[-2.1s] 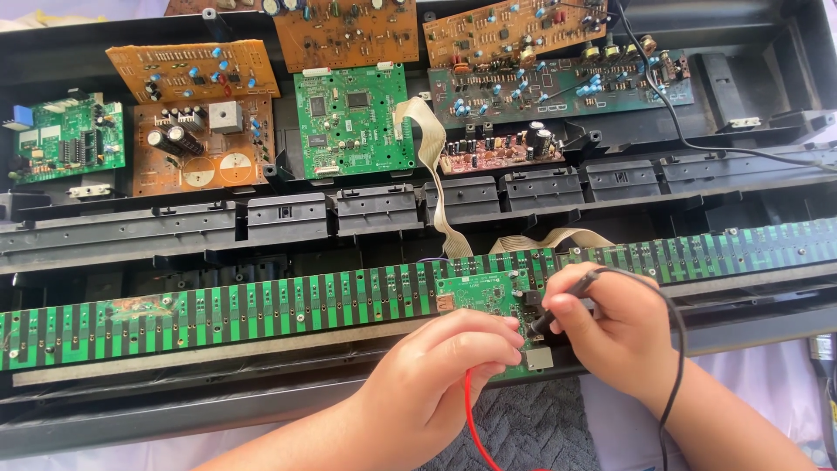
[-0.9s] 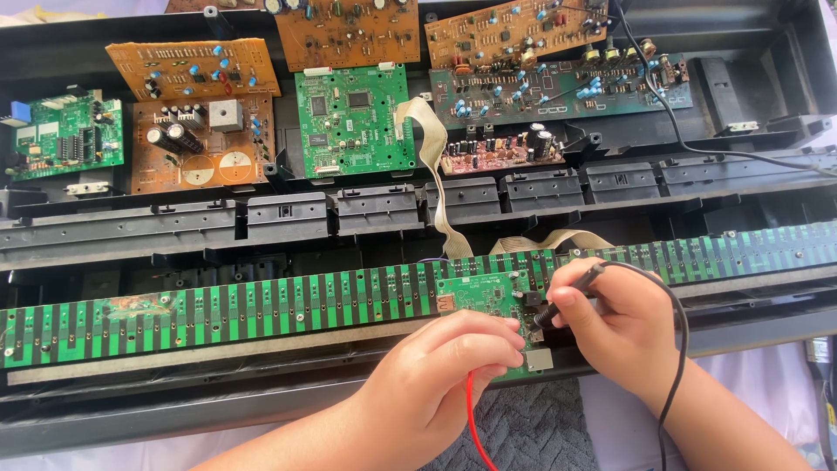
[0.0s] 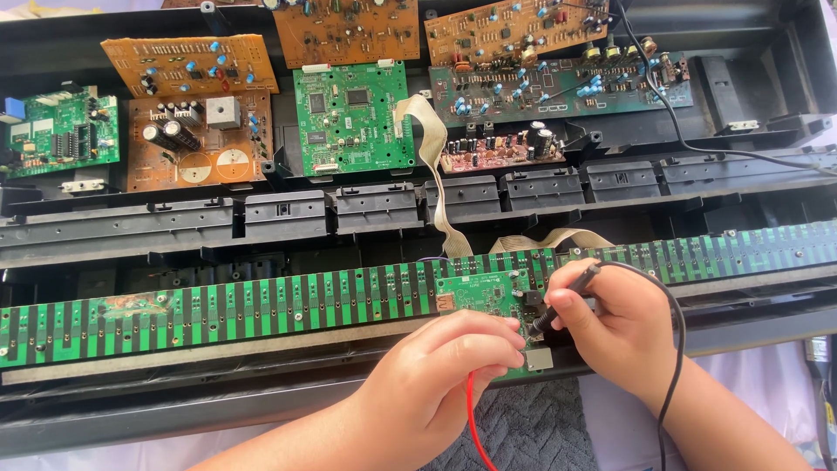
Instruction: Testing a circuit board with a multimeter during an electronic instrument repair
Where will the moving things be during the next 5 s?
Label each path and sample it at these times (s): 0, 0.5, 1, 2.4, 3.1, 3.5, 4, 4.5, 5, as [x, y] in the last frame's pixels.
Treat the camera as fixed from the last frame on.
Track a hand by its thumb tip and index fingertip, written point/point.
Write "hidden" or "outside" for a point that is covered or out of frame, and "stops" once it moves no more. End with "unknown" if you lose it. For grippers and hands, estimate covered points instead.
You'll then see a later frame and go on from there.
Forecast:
red multimeter probe: [472, 374] [471, 375] [471, 375] [463, 365] [461, 365] [459, 359] [461, 360] [458, 359] [454, 357]
left hand: [496, 359]/[515, 362] [496, 359]/[515, 362] [496, 360]/[517, 362] [488, 350]/[507, 351] [487, 351]/[509, 351] [482, 348]/[501, 347] [489, 349]/[510, 348] [481, 343]/[500, 345] [483, 344]/[499, 343]
right hand: [557, 289]/[553, 303] [557, 286]/[554, 299] [559, 285]/[556, 300] [573, 296]/[561, 299] [570, 297]/[559, 301] [574, 293]/[561, 297] [569, 303]/[561, 303] [577, 291]/[566, 300] [580, 295]/[571, 308]

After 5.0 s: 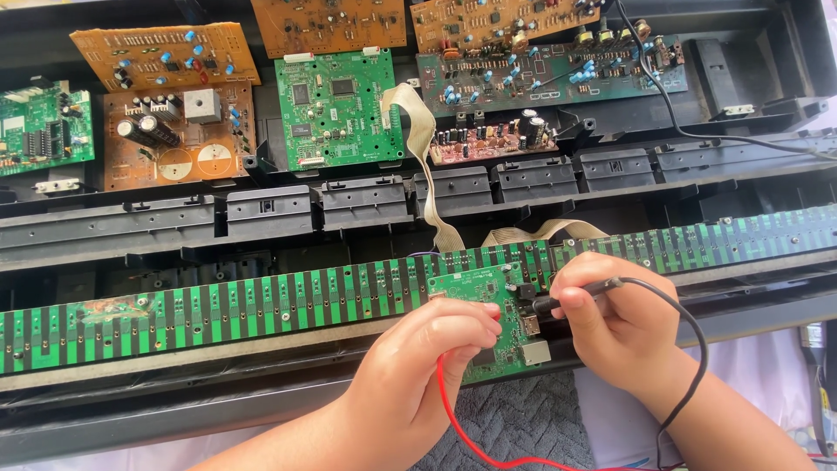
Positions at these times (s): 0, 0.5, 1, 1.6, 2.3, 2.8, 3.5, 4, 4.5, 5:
red multimeter probe: [443, 356] [426, 351] [422, 353] [424, 357] [424, 360] [438, 370] [429, 370] [427, 370] [402, 373] [408, 361]
black multimeter probe: [572, 294] [572, 296] [554, 310] [550, 313] [549, 309] [554, 308] [551, 310] [550, 315] [534, 322] [530, 323]
left hand: [472, 342]/[489, 341] [450, 335]/[472, 334] [442, 336]/[466, 335] [452, 337]/[471, 337] [448, 337]/[470, 337] [465, 346]/[488, 349] [453, 342]/[476, 345] [447, 340]/[471, 344] [427, 343]/[449, 345] [425, 335]/[453, 333]
right hand: [573, 288]/[564, 302] [575, 291]/[565, 296] [547, 310]/[539, 309] [545, 315]/[536, 313] [546, 310]/[536, 309] [554, 304]/[542, 304] [549, 308]/[538, 310] [547, 316]/[537, 317] [537, 336]/[523, 321] [527, 336]/[515, 320]

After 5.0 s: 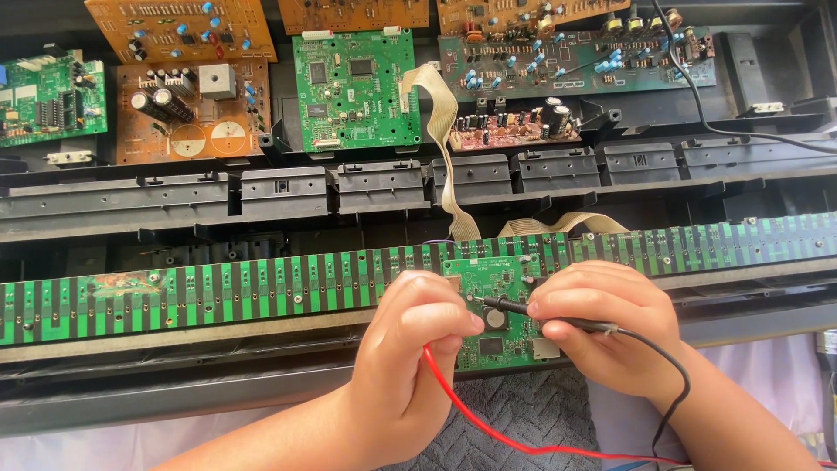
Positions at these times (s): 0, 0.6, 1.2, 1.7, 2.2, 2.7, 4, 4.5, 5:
red multimeter probe: [428, 349] [431, 353] [489, 358] [493, 359] [486, 347] [481, 346] [475, 359] [469, 357] [469, 355]
black multimeter probe: [551, 317] [550, 312] [552, 319] [551, 330] [550, 327] [551, 325] [554, 326] [559, 334] [561, 336]
left hand: [446, 323]/[476, 323] [456, 323]/[480, 327] [527, 393]/[532, 407] [510, 400]/[538, 404] [521, 387]/[538, 381] [512, 378]/[520, 373] [504, 381]/[498, 378] [506, 374]/[496, 377] [505, 373]/[499, 375]
right hand: [548, 330]/[534, 313] [552, 320]/[536, 310] [539, 325]/[539, 315] [528, 325]/[539, 324] [532, 321]/[541, 325] [533, 316]/[544, 323] [535, 324]/[536, 319] [530, 323]/[502, 309] [527, 321]/[498, 305]

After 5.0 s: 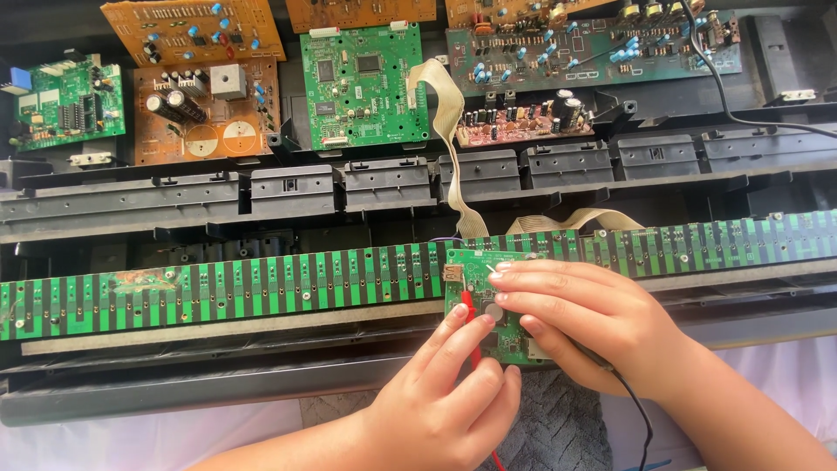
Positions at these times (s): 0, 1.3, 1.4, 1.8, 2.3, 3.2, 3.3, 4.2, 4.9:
red multimeter probe: [475, 355] [477, 358] [477, 358] [477, 360] [474, 366] [408, 362] [406, 366] [415, 400] [428, 367]
black multimeter probe: [568, 338] [542, 356] [542, 357] [542, 358] [557, 350] [610, 328] [573, 323] [520, 287] [523, 272]
left hand: [511, 374]/[504, 375] [505, 378]/[505, 378] [508, 379]/[506, 375] [510, 378]/[505, 379] [517, 385]/[528, 392] [422, 358]/[448, 356] [416, 361]/[439, 371] [435, 374]/[447, 384] [434, 377]/[448, 391]
right hand: [533, 322]/[503, 305] [507, 332]/[482, 291] [507, 330]/[481, 289] [508, 326]/[482, 289] [528, 323]/[495, 306] [556, 336]/[585, 328] [521, 329]/[526, 331] [489, 299]/[478, 281] [493, 285]/[492, 262]

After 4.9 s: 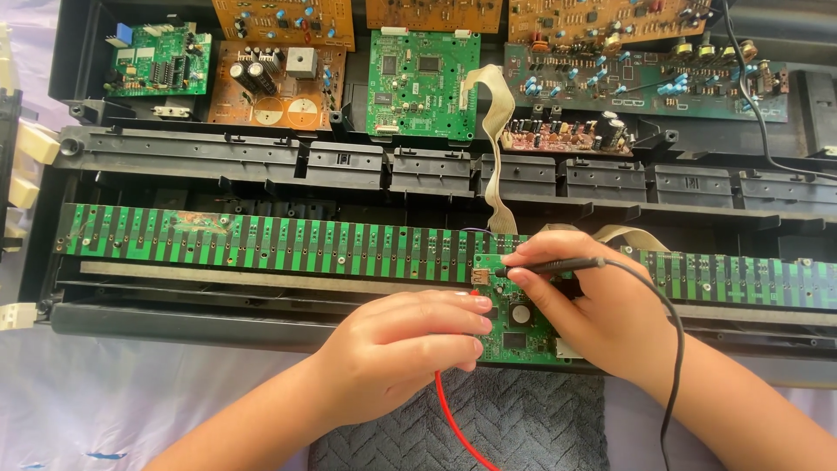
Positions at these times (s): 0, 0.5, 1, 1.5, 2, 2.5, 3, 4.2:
black multimeter probe: [552, 267] [553, 270] [544, 299] [549, 289] [549, 280] [558, 258] [549, 250] [556, 254]
left hand: [458, 342]/[469, 356] [461, 346]/[473, 357] [466, 347]/[477, 356] [470, 348]/[479, 351] [467, 344]/[478, 353] [467, 343]/[477, 352] [468, 344]/[475, 352] [473, 350]/[477, 355]
right hand: [521, 276]/[524, 254] [520, 280]/[533, 253] [508, 301]/[514, 293] [515, 291]/[520, 283] [513, 286]/[515, 274] [528, 270]/[541, 231] [530, 257]/[510, 251] [538, 262]/[546, 236]

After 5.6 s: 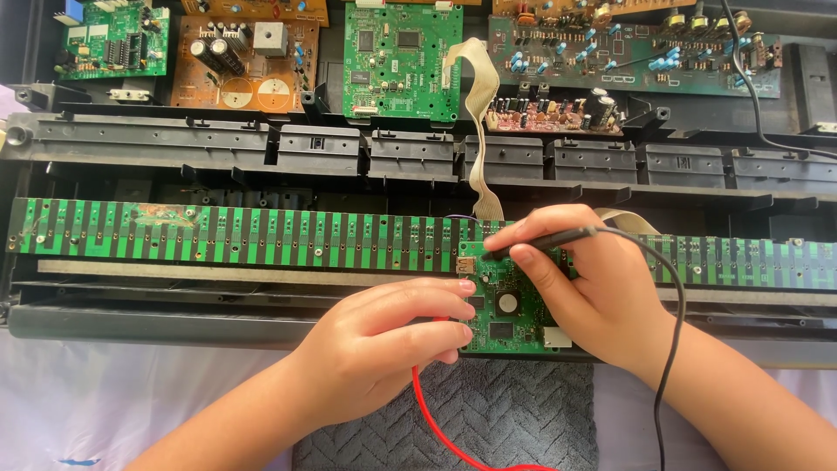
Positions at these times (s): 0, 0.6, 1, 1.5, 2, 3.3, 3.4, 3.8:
red multimeter probe: [441, 321] [414, 370] [418, 332] [419, 331] [413, 375] stops
black multimeter probe: [540, 243] [533, 281] [536, 288] [540, 296] [539, 297] [528, 311] [528, 311] [533, 304]
left hand: [440, 331]/[456, 340] [453, 350]/[456, 343] [458, 351]/[457, 347] [458, 347]/[457, 346] [455, 355]/[456, 348] [446, 367]/[455, 350] stops
right hand: [524, 249]/[517, 237] [507, 287]/[499, 274] [511, 290]/[502, 280] [511, 300]/[507, 288] [508, 300]/[510, 288] [500, 323]/[493, 304] [499, 325]/[492, 305] [504, 311]/[497, 298]

